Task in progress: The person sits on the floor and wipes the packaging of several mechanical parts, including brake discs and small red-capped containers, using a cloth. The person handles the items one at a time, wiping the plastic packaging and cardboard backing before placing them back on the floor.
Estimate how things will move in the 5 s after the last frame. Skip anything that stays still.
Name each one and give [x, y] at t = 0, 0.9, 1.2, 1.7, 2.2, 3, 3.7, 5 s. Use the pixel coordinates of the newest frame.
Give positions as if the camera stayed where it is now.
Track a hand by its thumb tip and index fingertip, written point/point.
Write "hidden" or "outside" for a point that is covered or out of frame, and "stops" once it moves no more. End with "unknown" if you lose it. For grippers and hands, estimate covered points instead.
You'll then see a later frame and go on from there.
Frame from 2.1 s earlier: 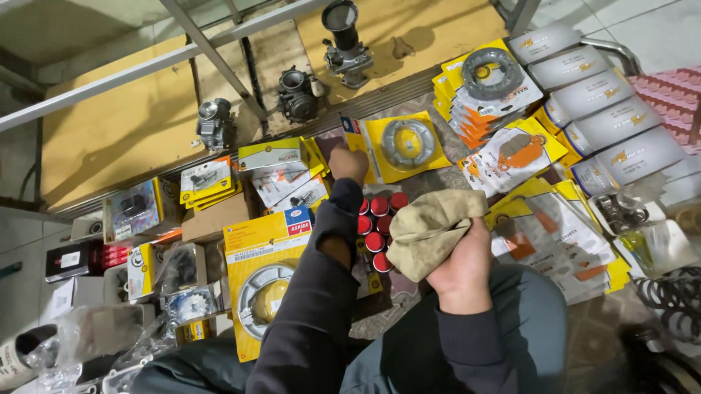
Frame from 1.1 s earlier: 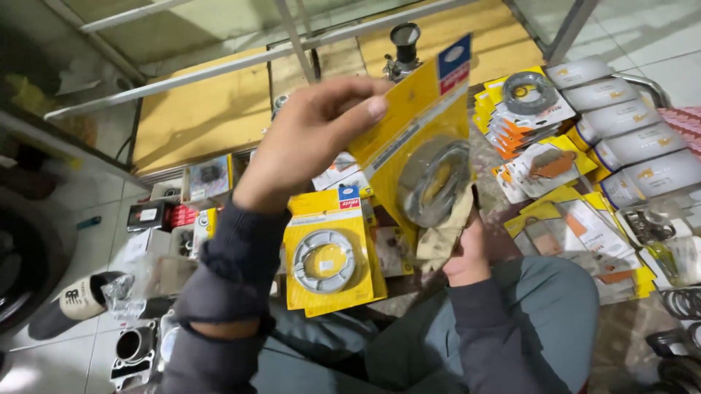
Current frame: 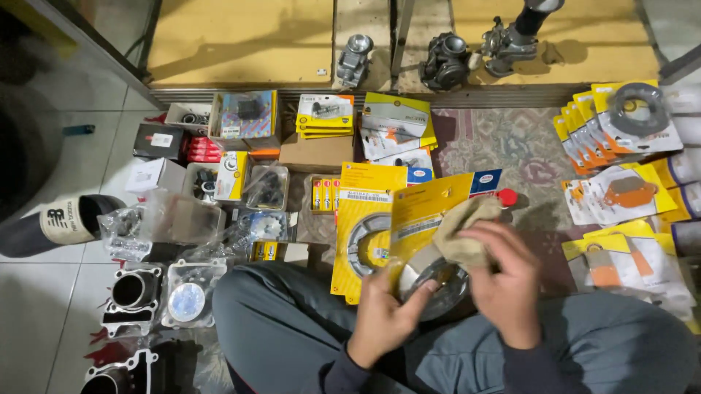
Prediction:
beige cloth: [464, 230] [453, 226] [478, 237] [438, 234] [402, 306] [493, 233] [446, 246] [458, 269]
yellow brake shoe pack: [436, 243] [415, 244] [405, 240] [378, 233] [349, 224] [446, 269] [462, 271] [382, 239]
left hand: [429, 283]/[414, 263] [419, 285]/[409, 272] [404, 270]/[393, 259] [390, 263]/[384, 252] [365, 262]/[361, 252] [438, 299]/[434, 278] [442, 307]/[430, 275] [379, 261]/[380, 250]
right hand: [471, 249]/[467, 232] [457, 240]/[455, 230] [500, 239]/[498, 228] [444, 246]/[440, 235] [404, 279]/[396, 274] [485, 253]/[478, 235] [443, 265]/[448, 246] [460, 276]/[455, 260]

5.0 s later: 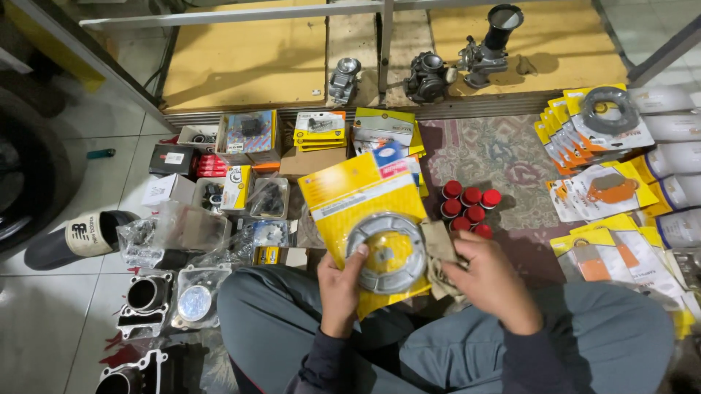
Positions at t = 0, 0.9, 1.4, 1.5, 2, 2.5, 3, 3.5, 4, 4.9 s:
beige cloth: [440, 257] [381, 305] [442, 277] [454, 258] [496, 310] [534, 209] [490, 181] [488, 189] [478, 197] [517, 197]
yellow brake shoe pack: [370, 232] [347, 217] [350, 222] [362, 225] [419, 271] [540, 137] [499, 118] [481, 124] [452, 129] [452, 129]
yellow brake shoe pack: [414, 181] [414, 181] [414, 181] [414, 181] [414, 181] [414, 181] [378, 205] [378, 206] [373, 221] [517, 140]
left hand: [368, 251]/[369, 242] [328, 249]/[333, 231] [311, 251]/[329, 234] [321, 248]/[338, 235] [371, 248]/[390, 264] [348, 238]/[360, 235] [354, 235]/[324, 213] [359, 235]/[335, 220] [353, 235]/[340, 235] [346, 230]/[342, 221]
right hand: [443, 263]/[438, 249] [386, 319]/[385, 305] [448, 257]/[442, 256] [452, 240]/[454, 232] [464, 265]/[447, 251] [549, 162]/[545, 156] [502, 141]/[495, 141] [486, 149]/[479, 153] [470, 174]/[467, 175] [527, 151]/[522, 147]

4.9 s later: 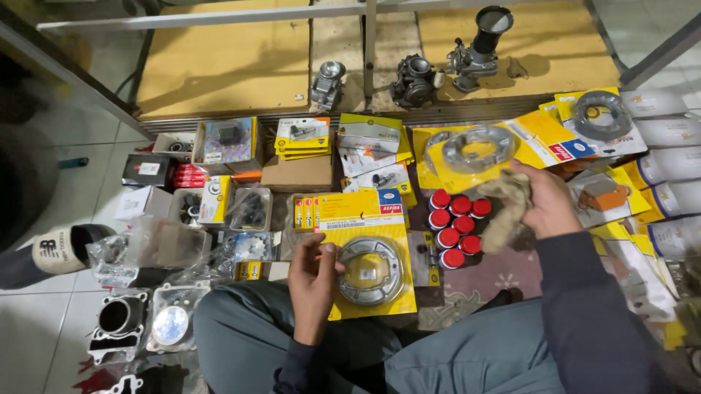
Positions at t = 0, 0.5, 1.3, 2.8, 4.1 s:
beige cloth: [506, 208] [479, 203] [473, 205] [494, 202] [470, 193]
yellow brake shoe pack: [504, 151] [478, 150] [460, 150] [450, 142] hidden
yellow brake shoe pack: [367, 252] [365, 253] [363, 245] [496, 151] [477, 139]
left hand: [332, 249]/[328, 238] [356, 257]/[337, 238] [360, 259]/[337, 235] [385, 258]/[377, 237] [376, 250]/[372, 238]
right hand: [514, 162]/[509, 157] [489, 161]/[480, 161] [463, 172]/[473, 176] [513, 157]/[516, 149] [474, 165]/[480, 161]

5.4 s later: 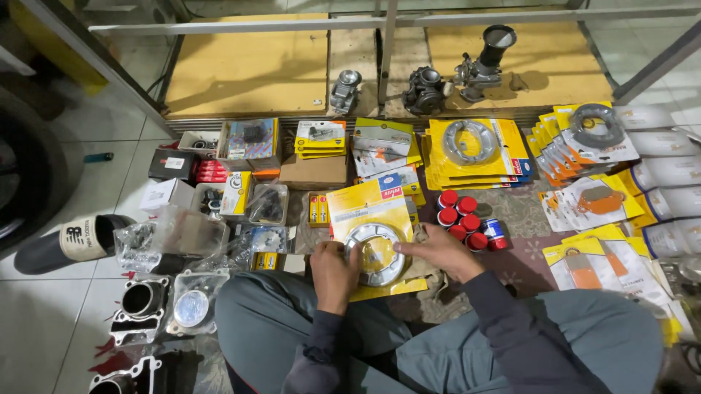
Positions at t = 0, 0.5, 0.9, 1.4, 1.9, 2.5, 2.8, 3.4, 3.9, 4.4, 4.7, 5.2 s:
beige cloth: [434, 279] [482, 220] [476, 208] [474, 209] [492, 198] [413, 287] [417, 292] [409, 289] stops
yellow brake shoe pack: [372, 232] [472, 155] [497, 142] [487, 135] [481, 138] stops
small red-capped bottle: [494, 233] [494, 233] [494, 233] [494, 233] [494, 233] [494, 233] [494, 233] [490, 225] [487, 226] [482, 226] [485, 207] [483, 189]
left hand: [357, 247]/[342, 249] [346, 237]/[349, 241] [354, 239]/[355, 242] [357, 235]/[358, 239] [375, 249]/[374, 250] [409, 276]/[406, 290] [423, 288]/[422, 291] [424, 297]/[409, 295] [427, 302]/[414, 294] [426, 301]/[413, 298] [426, 301]/[412, 297] [425, 300]/[409, 291]
right hand: [397, 245]/[399, 235] [488, 174]/[483, 173] [491, 154]/[492, 154] [482, 149]/[486, 146] [510, 183]/[497, 179] [417, 265]/[419, 271] [452, 259]/[454, 253] [484, 251]/[481, 216] [490, 252]/[479, 217] [488, 248]/[481, 208] [479, 224]/[487, 205] [475, 194]/[483, 179]

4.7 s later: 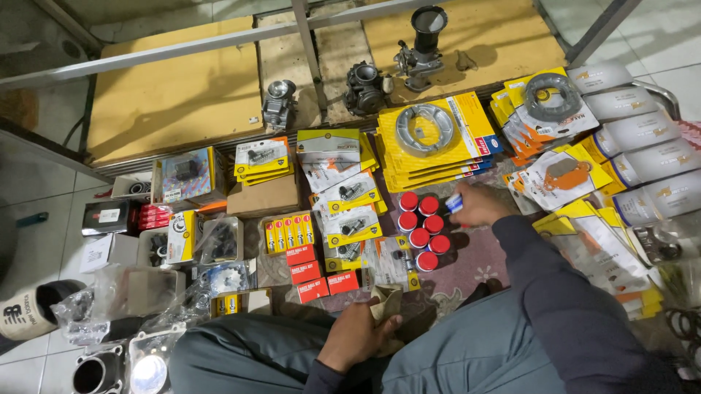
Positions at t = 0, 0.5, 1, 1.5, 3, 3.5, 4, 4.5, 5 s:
small red-capped bottle: [409, 201] [409, 201] [409, 201] [408, 202] [421, 189] stops
small red-capped bottle: [428, 205] [428, 205] [428, 205] [431, 195] [439, 186] stops
small red-capped bottle: [455, 202] [449, 185] [448, 184] hidden [453, 181] stops
small red-capped bottle: [407, 221] [407, 221] [407, 221] [407, 221] [406, 217] [409, 217] [400, 193] stops
small red-capped bottle: [434, 224] [434, 224] [434, 224] [434, 224] [434, 224] [430, 224] [472, 192] [477, 176] [477, 178]
left hand: [400, 321]/[387, 316] [400, 320]/[384, 310] [380, 301]/[354, 304] [411, 212]/[402, 195] [420, 210]/[401, 197] [411, 227]/[409, 210] [405, 202]/[398, 190] [414, 234]/[412, 212] [413, 238]/[413, 218]
right hand: [452, 221]/[457, 198] [441, 191]/[448, 174] [428, 220]/[423, 194] [426, 202]/[431, 191] [446, 194]/[457, 188] [439, 235]/[425, 213] [473, 198]/[479, 198] [473, 185]/[479, 175] [437, 253]/[432, 233]

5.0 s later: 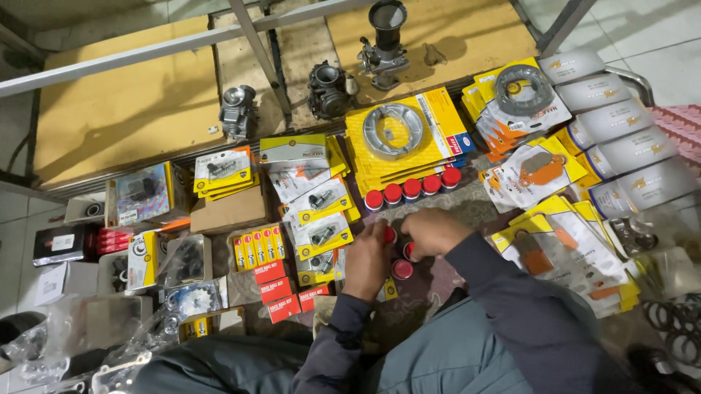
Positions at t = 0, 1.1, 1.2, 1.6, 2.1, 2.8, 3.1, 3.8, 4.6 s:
small red-capped bottle: [388, 235] [392, 214] stops
small red-capped bottle: [411, 251] [412, 206] stops
small red-capped bottle: [402, 269] [409, 269] [403, 266] [404, 247] [433, 202] [432, 204] stops
small yellow-edged parts packet: [387, 289] [387, 289] [387, 289] [387, 289] [387, 289] [387, 289] [387, 289] [377, 280] [368, 289]
left hand: [390, 245]/[389, 225] [413, 248]/[396, 241] [424, 261]/[396, 248] [412, 264]/[401, 241] [383, 231]/[387, 229] [358, 221]/[362, 221] [360, 227]/[354, 230] [370, 321]/[365, 315] [386, 306]/[339, 281]
right hand: [416, 259]/[410, 238] [411, 215]/[417, 199] [411, 209]/[419, 195] [422, 265]/[407, 234] [437, 223]/[441, 198] [427, 218]/[444, 218] [424, 221]/[447, 223] [382, 277]/[410, 271] [381, 266]/[398, 268]

